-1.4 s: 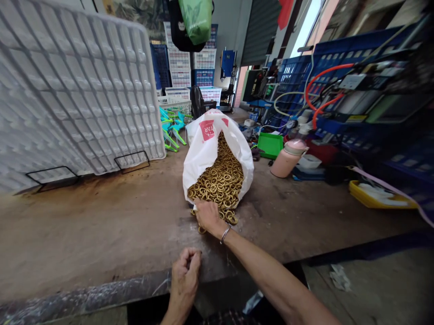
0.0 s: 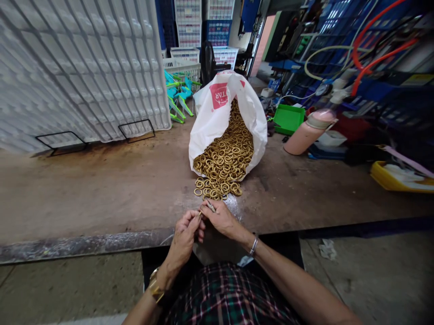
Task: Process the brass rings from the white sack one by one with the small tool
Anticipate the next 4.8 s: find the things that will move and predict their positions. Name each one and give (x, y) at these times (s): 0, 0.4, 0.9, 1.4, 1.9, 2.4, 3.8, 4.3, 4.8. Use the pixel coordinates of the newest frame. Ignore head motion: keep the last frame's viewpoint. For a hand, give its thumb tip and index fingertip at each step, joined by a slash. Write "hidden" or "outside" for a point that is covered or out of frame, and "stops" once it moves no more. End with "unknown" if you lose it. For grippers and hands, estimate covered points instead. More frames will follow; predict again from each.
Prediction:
small trimming knife: (210, 206) (212, 206) (204, 218) (200, 204) (195, 195) (208, 203) (202, 215) (201, 213) (199, 195)
brass ring: (201, 214) (201, 215) (198, 216) (188, 219) (180, 223) hidden hidden hidden (186, 234)
brass ring: (198, 191) (198, 191) (198, 191) (198, 191) (198, 199) (199, 207) (197, 213) (196, 213) (189, 214)
left hand: (200, 215)/(203, 221) (198, 217)/(201, 223) (197, 216)/(199, 222) (189, 217)/(194, 222) (182, 211)/(180, 219) (198, 207)/(196, 203) (199, 210)/(197, 216) (198, 211)/(197, 217) (189, 214)/(192, 221)
right hand: (201, 207)/(202, 215) (205, 207)/(200, 210) (207, 220)/(200, 220) (205, 206)/(200, 199) (202, 193)/(199, 192) (203, 205)/(203, 210) (206, 216)/(202, 215) (206, 215)/(201, 212) (205, 197)/(201, 192)

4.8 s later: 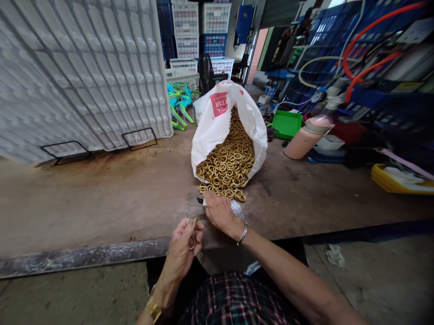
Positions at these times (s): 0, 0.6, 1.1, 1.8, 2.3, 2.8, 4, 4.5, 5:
small trimming knife: (203, 201) (201, 193) (212, 210) (214, 206) (216, 208) (214, 213) (208, 212) (213, 211) (212, 213)
brass ring: (192, 243) (188, 235) hidden hidden hidden hidden hidden hidden hidden
brass ring: hidden hidden (203, 210) (205, 212) (208, 215) (206, 215) (210, 219) (203, 220) (201, 223)
left hand: (195, 222)/(197, 229) (191, 215)/(190, 218) (203, 208)/(203, 214) (205, 211)/(205, 217) (209, 216)/(208, 222) (206, 217)/(206, 223) (207, 220)/(210, 228) (200, 216)/(197, 223) (202, 217)/(201, 222)
right hand: (209, 204)/(204, 198) (207, 193)/(203, 192) (205, 210)/(205, 213) (207, 205)/(209, 213) (208, 208)/(207, 214) (213, 215)/(209, 216) (208, 216)/(207, 214) (206, 214)/(203, 219) (203, 211)/(208, 219)

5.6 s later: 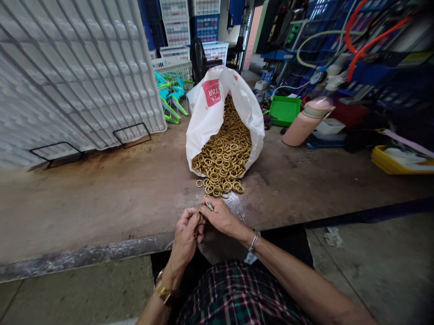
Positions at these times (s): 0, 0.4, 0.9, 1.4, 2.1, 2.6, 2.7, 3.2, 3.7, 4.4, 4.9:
small trimming knife: (209, 206) (209, 209) (210, 206) (205, 214) (203, 215) (194, 194) (193, 190) (191, 186) (191, 190) (205, 197) (207, 199)
brass ring: (199, 218) (199, 213) (200, 214) (200, 214) (198, 215) (187, 223) (186, 223) (183, 227) hidden hidden hidden
left hand: (199, 212)/(199, 215) (200, 213)/(200, 217) (200, 214)/(201, 218) (198, 214)/(200, 220) (198, 214)/(198, 221) (186, 213)/(189, 220) (185, 214)/(187, 218) (184, 215)/(184, 216) (189, 206)/(184, 203) (191, 206)/(191, 211) (195, 210)/(197, 213)
right hand: (200, 206)/(202, 214) (201, 207)/(203, 214) (202, 205)/(200, 213) (207, 216)/(202, 216) (206, 217)/(203, 214) (202, 195)/(198, 192) (201, 190)/(198, 188) (199, 183)/(198, 183) (200, 190)/(197, 187) (195, 202)/(197, 206) (197, 201)/(199, 209)

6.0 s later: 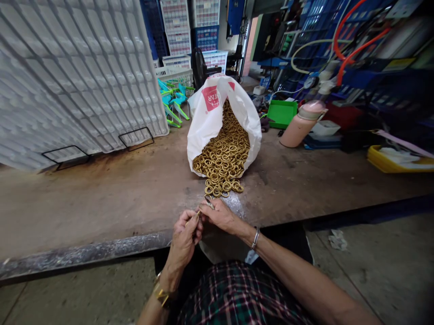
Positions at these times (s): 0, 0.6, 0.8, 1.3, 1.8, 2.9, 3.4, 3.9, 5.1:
small trimming knife: (210, 205) (203, 215) (204, 217) (208, 199) (207, 205) (207, 208) (202, 217) (202, 195) (209, 207)
brass ring: (198, 213) (197, 215) (198, 217) (190, 227) hidden hidden hidden hidden hidden
brass ring: hidden hidden hidden hidden (203, 205) (197, 212) (195, 215) (190, 223) hidden
left hand: (198, 214)/(197, 221) (196, 215)/(196, 220) (198, 219)/(197, 225) (193, 218)/(192, 216) (190, 211)/(189, 213) (196, 215)/(197, 222) (195, 214)/(195, 221) (189, 215)/(191, 222) (198, 213)/(199, 214)
right hand: (200, 206)/(203, 217) (206, 219)/(201, 218) (210, 219)/(203, 216) (211, 201)/(212, 197) (209, 206)/(206, 201) (199, 206)/(198, 213) (203, 219)/(199, 216) (208, 198)/(204, 192) (199, 204)/(202, 211)

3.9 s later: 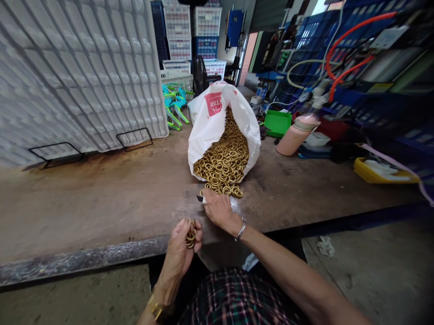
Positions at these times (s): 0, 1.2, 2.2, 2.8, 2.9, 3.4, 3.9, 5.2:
small trimming knife: (202, 200) (210, 211) (214, 208) (205, 220) (205, 219) (208, 216) (219, 207) (215, 207)
brass ring: hidden (198, 215) (203, 215) (201, 217) (201, 217) (206, 223) (193, 231) hidden
brass ring: hidden hidden hidden hidden hidden hidden (215, 206) (205, 212)
left hand: (191, 220)/(193, 227) (199, 218)/(200, 219) (203, 216)/(204, 222) (203, 215)/(202, 222) (203, 216)/(202, 223) (203, 223)/(203, 231) (193, 218)/(196, 219) (207, 213)/(207, 218)
right hand: (208, 202)/(205, 196) (200, 209)/(203, 215) (205, 206)/(205, 217) (208, 222)/(203, 219) (209, 221)/(204, 218) (214, 222)/(208, 217) (217, 207)/(219, 204) (206, 209)/(208, 213)

